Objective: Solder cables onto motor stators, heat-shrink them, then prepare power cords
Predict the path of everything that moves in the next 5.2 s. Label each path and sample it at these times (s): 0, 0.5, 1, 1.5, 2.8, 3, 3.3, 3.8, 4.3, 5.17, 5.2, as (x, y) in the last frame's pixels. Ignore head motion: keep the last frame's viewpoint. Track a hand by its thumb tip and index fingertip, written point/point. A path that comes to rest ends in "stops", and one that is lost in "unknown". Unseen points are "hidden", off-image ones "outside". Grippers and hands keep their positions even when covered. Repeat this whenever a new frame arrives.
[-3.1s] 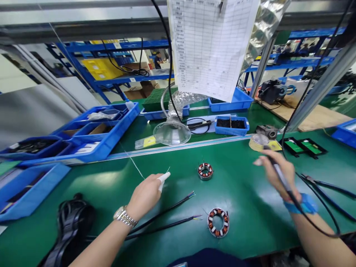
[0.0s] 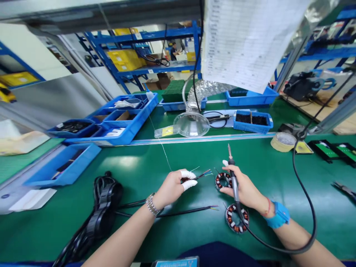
soldering iron: (233, 177) (221, 179) (225, 177) (222, 174) (241, 175) (234, 180) (226, 172) (226, 164) (219, 170) (245, 167) (244, 167)
copper-wound motor stator: (224, 181) (206, 189) (206, 189) (206, 189) (222, 181) (222, 180) (218, 184) stops
black power cord: (136, 203) (135, 204) (135, 210) (136, 211) (132, 205) (138, 203) (137, 204) (136, 205) (138, 204) (142, 202) (142, 202)
thin solder wire: (166, 156) (166, 153) (169, 154) (169, 155) (180, 145) (180, 145) (181, 150) stops
left hand: (196, 183)/(196, 183) (197, 188)/(198, 188) (196, 176)/(198, 181) (200, 183)/(202, 187) (204, 169)/(204, 174) stops
right hand: (223, 187)/(224, 169) (207, 178)/(207, 170) (203, 179)/(214, 163) (203, 182)/(212, 167) (224, 185)/(226, 169) (226, 191)/(224, 174) (216, 176)/(214, 167) (213, 167)/(214, 159) (209, 172)/(208, 164) (231, 167)/(227, 166) (231, 167)/(227, 166)

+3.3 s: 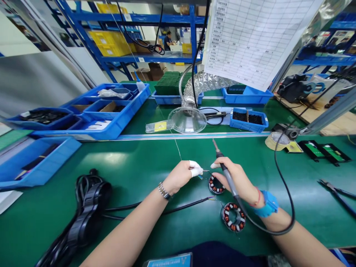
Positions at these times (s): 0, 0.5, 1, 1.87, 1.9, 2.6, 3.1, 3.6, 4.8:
soldering iron: (226, 172) (226, 164) (218, 170) (245, 167) (245, 167) (243, 166) (242, 166) (242, 166) (246, 167)
black power cord: (128, 207) (127, 207) (129, 205) (135, 202) (135, 202) (137, 201) stops
right hand: (216, 176)/(214, 167) (212, 166)/(213, 158) (208, 172)/(207, 163) (231, 166)/(227, 166) (231, 166)/(227, 166) (229, 165)/(225, 164) (229, 165)/(225, 164) (228, 165)/(225, 164) (231, 162)/(230, 154)

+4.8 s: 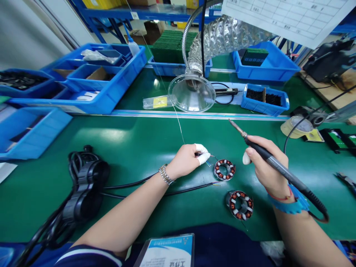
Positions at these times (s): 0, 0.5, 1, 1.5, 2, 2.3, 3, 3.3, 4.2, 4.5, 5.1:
soldering iron: (268, 157) (247, 162) (233, 162) (239, 162) (237, 162) (239, 163) (235, 163) (229, 165) (267, 179) stops
black power cord: (135, 183) (134, 184) (106, 197) (128, 197) (128, 199) (109, 200) (110, 198) (110, 198) (117, 198) stops
thin solder wire: (180, 128) (180, 127) (166, 131) (174, 130) (171, 133) (169, 136) (173, 132) (174, 132) stops
left hand: (209, 156)/(208, 160) (210, 156)/(208, 161) (204, 160)/(205, 166) (208, 162)/(209, 166) (209, 165)/(212, 166) (209, 163)/(208, 168) (209, 162)/(207, 165) (210, 164)/(207, 166) (204, 167)/(206, 170) stops
right hand: (248, 149)/(247, 139) (228, 161)/(229, 153) (218, 163)/(219, 152) (216, 164)/(224, 148) (215, 165)/(221, 149) (217, 165)/(222, 149) (219, 164)/(218, 150) (215, 167)/(212, 152) (244, 175)/(237, 173) stops

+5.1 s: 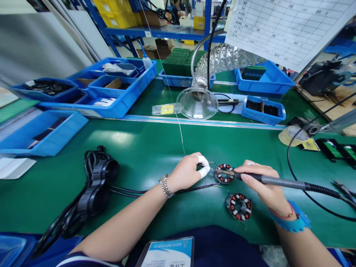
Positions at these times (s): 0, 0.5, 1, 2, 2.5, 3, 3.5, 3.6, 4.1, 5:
soldering iron: (261, 179) (262, 180) (263, 180) (251, 176) (238, 165) (226, 167) (234, 162) (234, 163) (235, 163) (229, 168)
copper-wound motor stator: (224, 174) (224, 174) (224, 174) (224, 174) (223, 166) (217, 164) (222, 167) stops
black power cord: (129, 191) (130, 191) (130, 190) (131, 191) (120, 192) (116, 193) (127, 193) (134, 193) (128, 193) (130, 192)
thin solder wire: (181, 138) (181, 138) (182, 137) (182, 137) (174, 140) (175, 138) (167, 136) (178, 135) (183, 135) (183, 135)
left hand: (207, 169)/(208, 172) (207, 168)/(208, 172) (207, 168)/(208, 172) (208, 168)/(209, 171) (210, 162)/(207, 167) (209, 160)/(209, 163) (199, 155)/(201, 159) (206, 159)/(207, 162) (211, 165)/(214, 166) (210, 166)/(210, 169)
right hand: (242, 175)/(235, 173) (241, 176)/(235, 173) (242, 176)/(235, 173) (235, 179)/(233, 164) (226, 173)/(225, 156) (217, 165)/(213, 156) (217, 164)/(220, 150) (217, 165)/(220, 150) (217, 165)/(219, 154) (218, 167)/(215, 154)

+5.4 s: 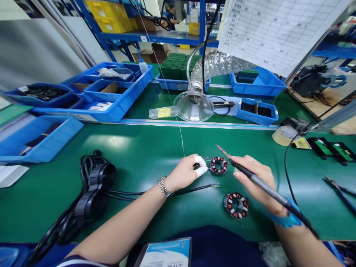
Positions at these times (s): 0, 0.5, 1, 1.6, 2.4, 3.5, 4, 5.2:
soldering iron: (253, 177) (258, 179) (256, 180) (256, 180) (257, 180) hidden (296, 157) (253, 154)
copper-wound motor stator: (219, 165) (219, 165) (219, 165) (219, 165) (219, 165) (219, 165) (219, 165) (234, 173)
black power cord: (129, 193) (133, 193) (133, 193) (133, 193) (134, 192) (134, 192) (129, 195) (145, 187)
thin solder wire: (182, 139) (183, 141) (183, 141) (183, 141) (183, 141) (183, 139) (172, 132) (173, 133)
left hand: (206, 169)/(206, 172) (206, 169)/(206, 173) (206, 170)/(206, 173) (206, 169)/(206, 173) (206, 169)/(206, 172) (206, 169)/(206, 172) (194, 151)/(195, 148) (195, 161)/(190, 170)
right hand: (235, 171)/(230, 161) (239, 177)/(232, 173) stops

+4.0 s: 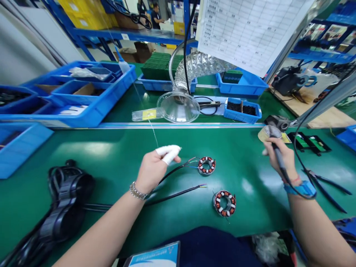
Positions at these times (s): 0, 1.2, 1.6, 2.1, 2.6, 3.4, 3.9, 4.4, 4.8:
soldering iron: (276, 151) (234, 151) (224, 168) (221, 162) (212, 156) (210, 157) (211, 162) (214, 160) (215, 160)
copper-wound motor stator: (206, 165) (218, 171) (214, 165) (213, 166) (211, 166) (209, 166) stops
black power cord: (106, 206) (124, 196) (99, 208) (101, 204) (116, 200) (116, 199) (115, 200) (117, 198) (119, 199)
thin solder wire: (154, 134) (154, 136) (156, 145) (160, 142) (165, 141) (166, 142) (165, 141) (170, 140) (171, 140)
left hand: (179, 153)/(180, 149) (180, 163)/(176, 173) (191, 167)/(190, 173) (196, 165)/(194, 169) (200, 163)/(199, 168) (197, 164)/(200, 161) (195, 166)/(195, 169) (201, 164)/(202, 164) (201, 164)/(202, 165)
right hand: (262, 148)/(261, 142) (217, 152)/(215, 149) (216, 174)/(216, 167) (211, 164)/(208, 156) (205, 161)/(202, 152) (205, 159)/(202, 151) (208, 164)/(202, 158) (208, 164)/(205, 155) (205, 163)/(204, 154)

